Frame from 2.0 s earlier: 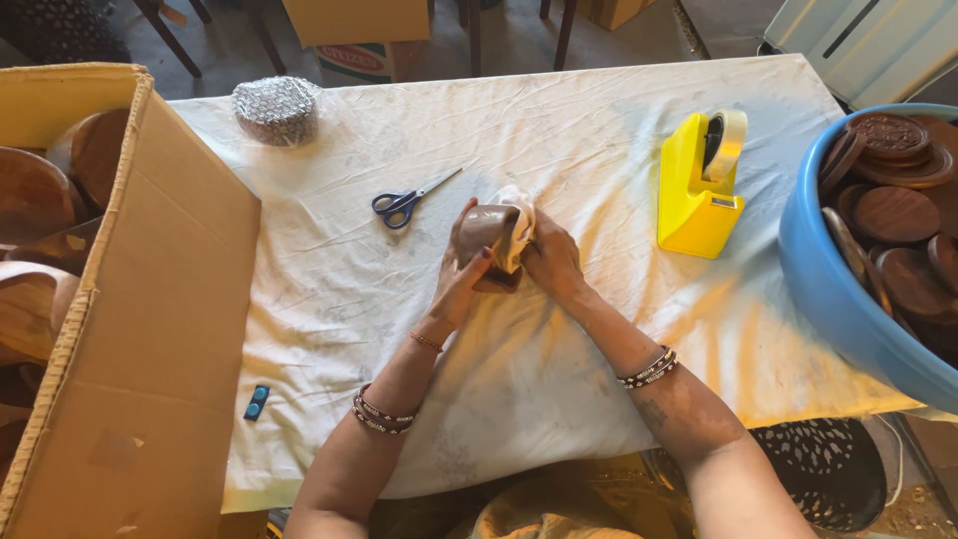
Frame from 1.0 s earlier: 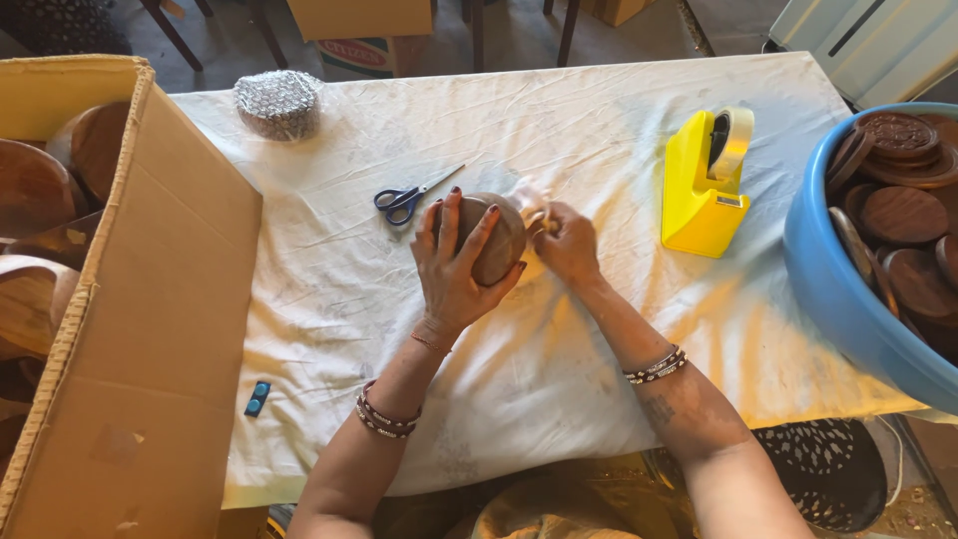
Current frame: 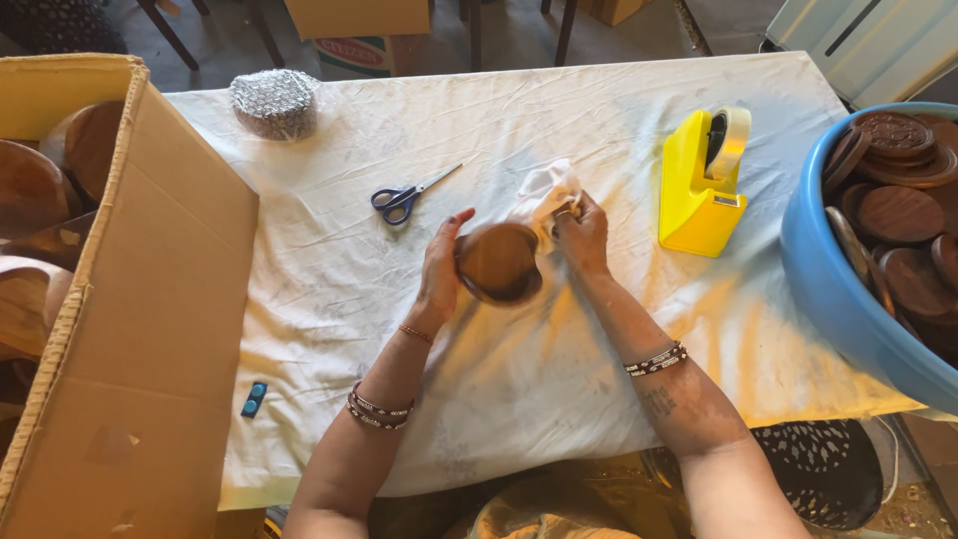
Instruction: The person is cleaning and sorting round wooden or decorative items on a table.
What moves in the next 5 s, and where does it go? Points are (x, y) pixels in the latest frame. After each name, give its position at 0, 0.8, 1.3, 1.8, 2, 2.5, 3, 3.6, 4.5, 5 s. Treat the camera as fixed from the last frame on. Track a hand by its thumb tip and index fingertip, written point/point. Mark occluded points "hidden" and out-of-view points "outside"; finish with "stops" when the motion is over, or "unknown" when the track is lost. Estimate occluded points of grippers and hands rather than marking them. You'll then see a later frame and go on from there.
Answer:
wooden coaster holder: (498, 264) (492, 269) (502, 264) (488, 248) (478, 236) stops
white wiping cloth: (548, 195) (563, 183) (600, 186) (537, 234) (526, 238) (515, 244) (547, 253) stops
pale carved coaster: hidden hidden hidden hidden hidden hidden hidden hidden (889, 225) (621, 304)
reddish wooden coaster: hidden hidden hidden hidden hidden hidden hidden hidden (870, 284) (668, 316)
left hand: (451, 221)/(473, 212) (469, 246)/(472, 226) (539, 293)/(526, 228) (501, 291)/(517, 237) (498, 281)/(518, 234) (508, 284)/(517, 234) (507, 277)/(520, 251) (517, 284)/(523, 240) stops
right hand: (558, 203)/(550, 190) (565, 209)/(573, 186) (605, 201)/(620, 168) (563, 204)/(559, 201) (537, 224)/(544, 218) (516, 260)/(514, 245) (560, 252)/(565, 228) (893, 267)/(918, 227) (948, 244)/(943, 233) (715, 272)/(716, 268)

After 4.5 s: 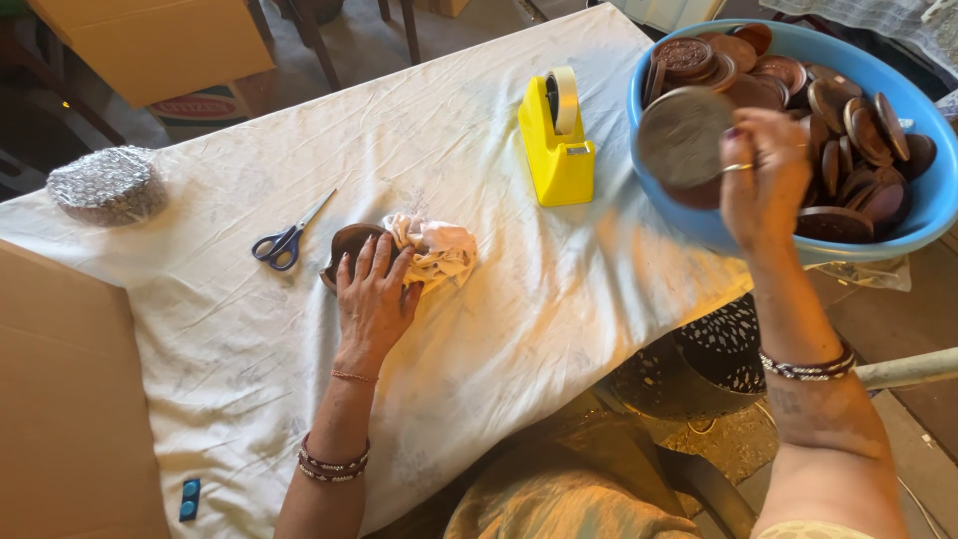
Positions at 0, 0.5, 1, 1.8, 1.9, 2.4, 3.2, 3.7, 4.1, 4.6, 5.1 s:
pale carved coaster: (686, 136) (518, 277) stops
reddish wooden coaster: (698, 189) (563, 273) stops
dark floral carved coaster: hidden hidden hidden hidden hidden hidden hidden hidden hidden (580, 180) (545, 241)
plain wooden coaster: hidden hidden hidden hidden hidden hidden hidden hidden hidden (570, 181) (510, 259)
dark rimmed wooden coaster: hidden hidden hidden hidden hidden hidden hidden hidden hidden (551, 178) (476, 288)
large dark wooden disc: (832, 225) (832, 225) (832, 225) (832, 225) (832, 225) (819, 172) (687, 33) hidden hidden hidden hidden
right hand: (737, 138)/(733, 130) (584, 218)/(586, 214) (789, 144)/(829, 117) (846, 152)/(850, 129) (845, 175)/(860, 147) (833, 166)/(839, 153) outside (710, 36)/(710, 27) (652, 72)/(683, 61) (585, 167)/(604, 160) (609, 107)/(620, 111)

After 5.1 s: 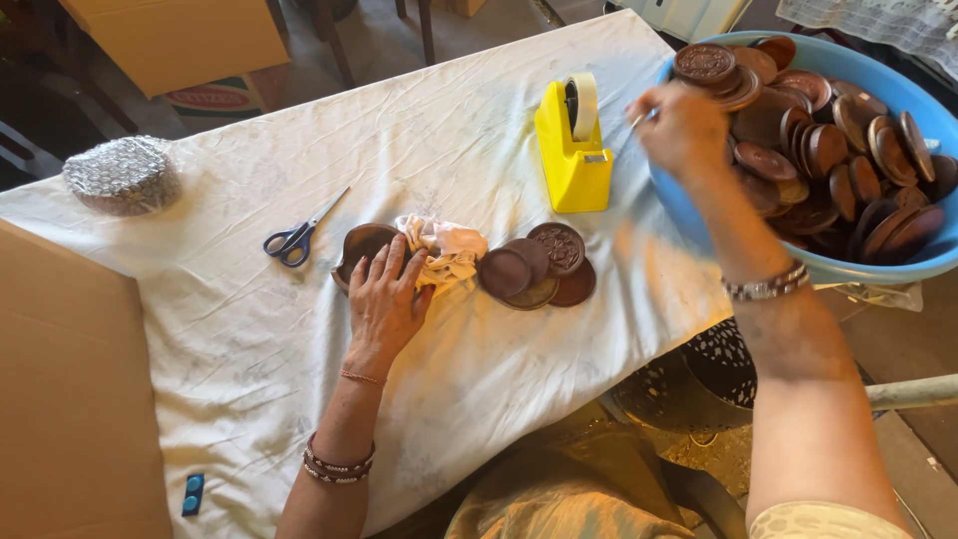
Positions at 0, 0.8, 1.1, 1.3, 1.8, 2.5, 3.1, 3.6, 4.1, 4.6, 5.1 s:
wooden coaster holder: (370, 253) (370, 253) (370, 253) (370, 253) (370, 253) (370, 253) (370, 253) (370, 253) (370, 253) (370, 253) (329, 256)
white wiping cloth: (443, 250) (443, 250) (443, 250) (443, 250) (443, 250) (443, 250) (443, 250) (472, 283) (462, 324) (462, 324) (454, 284)
large carved wooden disc: hidden (737, 76) (786, 70) (811, 84) (886, 52) (868, 95) (852, 133) stops
pair of wooden coasters: hidden hidden hidden hidden hidden (704, 155) (691, 142) (648, 128) (396, 271) (400, 271) (411, 281)
left hand: (428, 290)/(423, 248) (429, 289)/(423, 249) (430, 290)/(423, 249) (429, 290)/(422, 247) (431, 289)/(424, 247) (429, 288)/(423, 246) (417, 281)/(415, 262) (481, 326)/(475, 300) (386, 270)/(381, 238) (409, 275)/(390, 239) (420, 282)/(405, 247)
right hand: (627, 115)/(638, 119) (745, 99)/(745, 59) (808, 105)/(790, 62) (824, 89)/(836, 52) (949, 64)/outside (778, 124)/(797, 113) (687, 171)/(677, 126) (638, 142)/(654, 96) (397, 272)/(367, 238) (440, 314)/(419, 266) (450, 264)/(432, 240)

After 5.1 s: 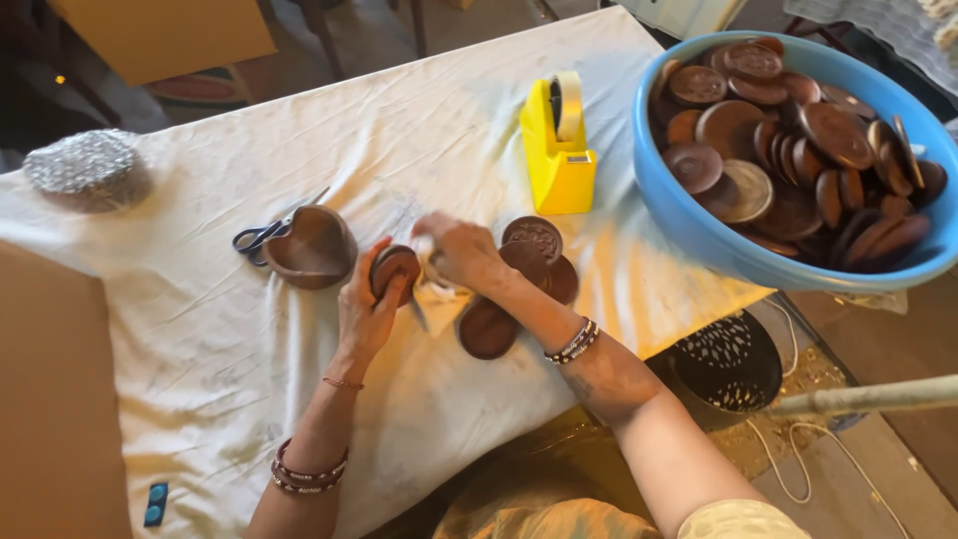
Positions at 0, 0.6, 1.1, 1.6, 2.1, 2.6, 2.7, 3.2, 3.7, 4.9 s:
white wiping cloth: (437, 277) (361, 263) (444, 201) (429, 258) (672, 174) (886, 207) (932, 244) (883, 274) (853, 259) (859, 230)
pair of wooden coasters: (394, 274) (399, 271) (403, 268) (383, 252) (657, 111) (690, 160) stops
left hand: (402, 275)/(387, 239) (353, 268)/(373, 249) (395, 266)/(389, 243) (379, 257)/(369, 228) (399, 263)/(385, 234) (405, 268)/(395, 239) (407, 270)/(399, 242) (410, 275)/(406, 250) (406, 270)/(408, 252) (412, 267)/(414, 253)
right hand: (434, 257)/(415, 232) (369, 299)/(344, 259) (429, 202)/(447, 204) (403, 266)/(402, 230) (661, 129)/(686, 113) (952, 169)/(946, 147) outside (818, 237)/(883, 200) (818, 215)/(860, 193) (852, 204)/(857, 181)

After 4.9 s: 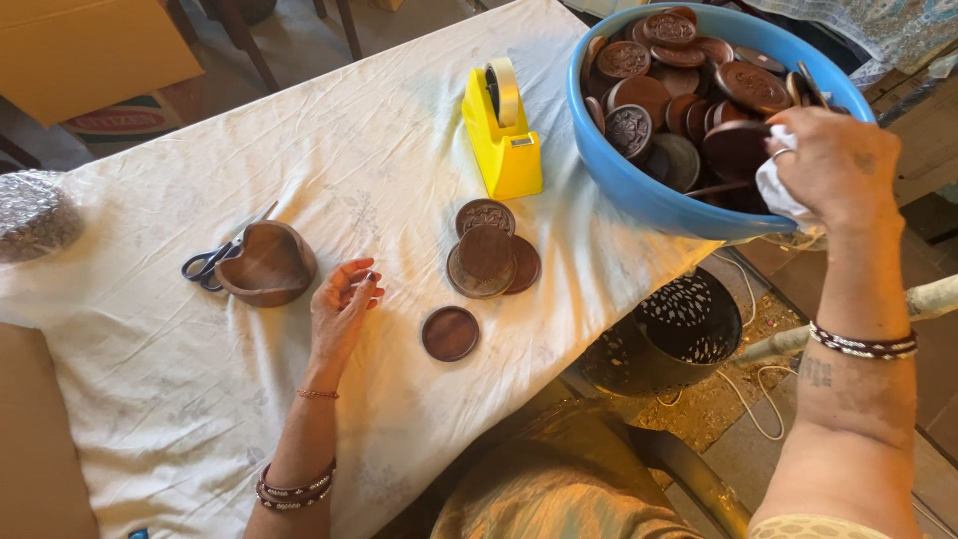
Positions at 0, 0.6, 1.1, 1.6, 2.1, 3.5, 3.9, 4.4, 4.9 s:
white wiping cloth: (780, 180) (423, 226) (358, 247) (294, 243) (349, 223) (368, 207) (362, 215) (407, 183) (445, 213)
dark floral carved coaster: (485, 219) (485, 219) (485, 219) (485, 219) (485, 219) (485, 219) (485, 219) (466, 218) (447, 217)
plain wooden coaster: (485, 250) (485, 250) (485, 250) (485, 250) (485, 250) (485, 250) (485, 250) (485, 250) (452, 254)
brown carved wooden coaster: (737, 147) (365, 215) (311, 297) (326, 286) (340, 275) (363, 280) (234, 273) (245, 255) (244, 266)
left hand: (372, 278)/(372, 264) (321, 271)/(363, 252) (264, 281)/(302, 244) (279, 269)/(314, 235) (310, 259)/(337, 235) (347, 262)/(356, 240) (215, 279)/(168, 263) (273, 279)/(256, 251) (308, 265)/(292, 242)
right hand: (770, 157)/(770, 136) (409, 220)/(396, 206) (361, 209)/(357, 196) (301, 293)/(266, 267) (332, 221)/(335, 210) (350, 206)/(363, 200) (348, 215)/(362, 209) (398, 182)/(404, 171) (436, 208)/(443, 184)

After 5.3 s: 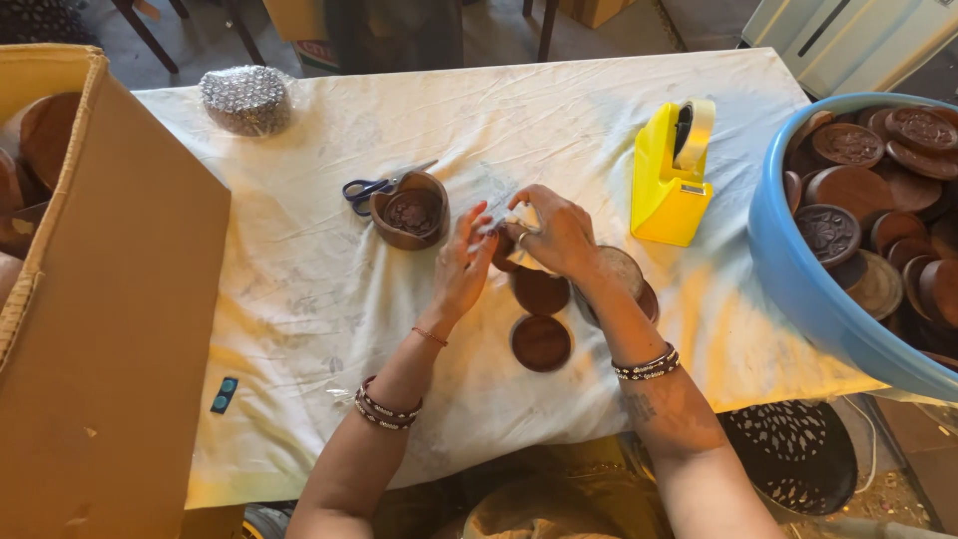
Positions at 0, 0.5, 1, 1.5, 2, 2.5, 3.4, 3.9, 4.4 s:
white wiping cloth: (522, 240) (485, 243) (510, 207) (462, 244) (465, 270) (521, 202) (536, 198) (604, 172) (589, 181)
dark floral carved coaster: (506, 246) (478, 233) (502, 259) (501, 258) (500, 258) (499, 257) (416, 203) stops
left hand: (495, 236)/(486, 205) (457, 221)/(487, 198) (473, 227)/(513, 222) (466, 228)/(505, 222) (451, 228)/(493, 223) (498, 240)/(515, 236) (422, 217)/(412, 181) (554, 322)/(570, 264) (571, 321)/(567, 279)
right hand: (510, 230)/(515, 205) (478, 251)/(490, 231) (508, 195)/(515, 193) (456, 242)/(457, 223) (477, 245)/(491, 225) (519, 190)/(526, 191) (532, 186)/(543, 190) (605, 156)/(614, 162) (590, 163)/(594, 174)

